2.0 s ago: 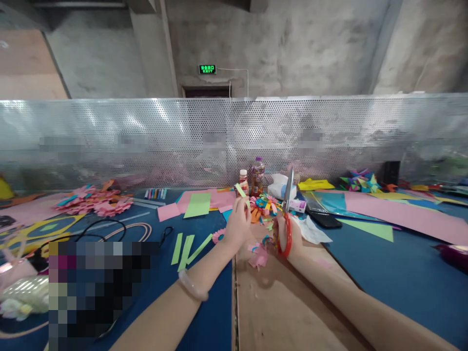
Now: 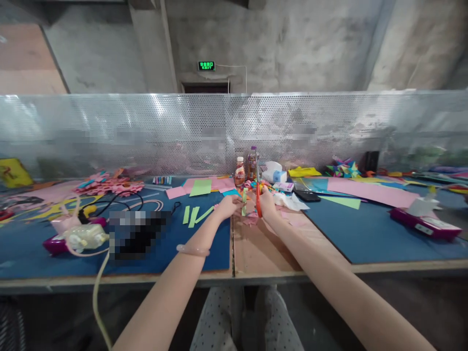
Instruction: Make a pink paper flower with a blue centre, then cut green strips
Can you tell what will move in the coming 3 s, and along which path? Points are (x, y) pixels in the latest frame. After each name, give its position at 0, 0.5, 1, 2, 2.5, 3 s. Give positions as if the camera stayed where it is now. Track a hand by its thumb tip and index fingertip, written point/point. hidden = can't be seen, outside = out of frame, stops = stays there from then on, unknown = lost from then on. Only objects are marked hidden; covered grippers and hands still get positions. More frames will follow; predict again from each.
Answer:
light green paper strip: (244, 202) (244, 204) (245, 203) (246, 200) (244, 207) (243, 213)
left hand: (250, 204)/(245, 204) (247, 206)/(245, 206) (245, 212)/(245, 208) (244, 212)/(244, 208) (245, 217)/(244, 213) (243, 219)/(244, 215)

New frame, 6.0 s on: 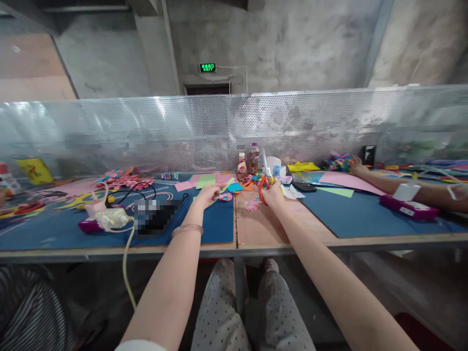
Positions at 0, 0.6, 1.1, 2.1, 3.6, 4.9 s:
scissors with red and yellow handles: (265, 176) (251, 185) (248, 189) stops
right hand: (259, 186)/(271, 180) (251, 197)/(261, 188) stops

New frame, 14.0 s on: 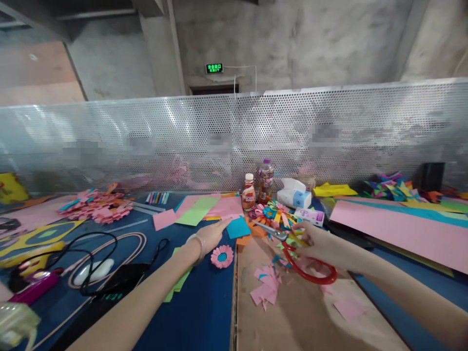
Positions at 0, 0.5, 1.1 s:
scissors with red and yellow handles: (290, 244) (273, 226) (275, 224)
left hand: (220, 233)/(232, 220) (267, 236)/(260, 220) (276, 263)/(280, 255)
right hand: (297, 248)/(292, 232) (282, 242)/(288, 238) (287, 249)/(290, 236)

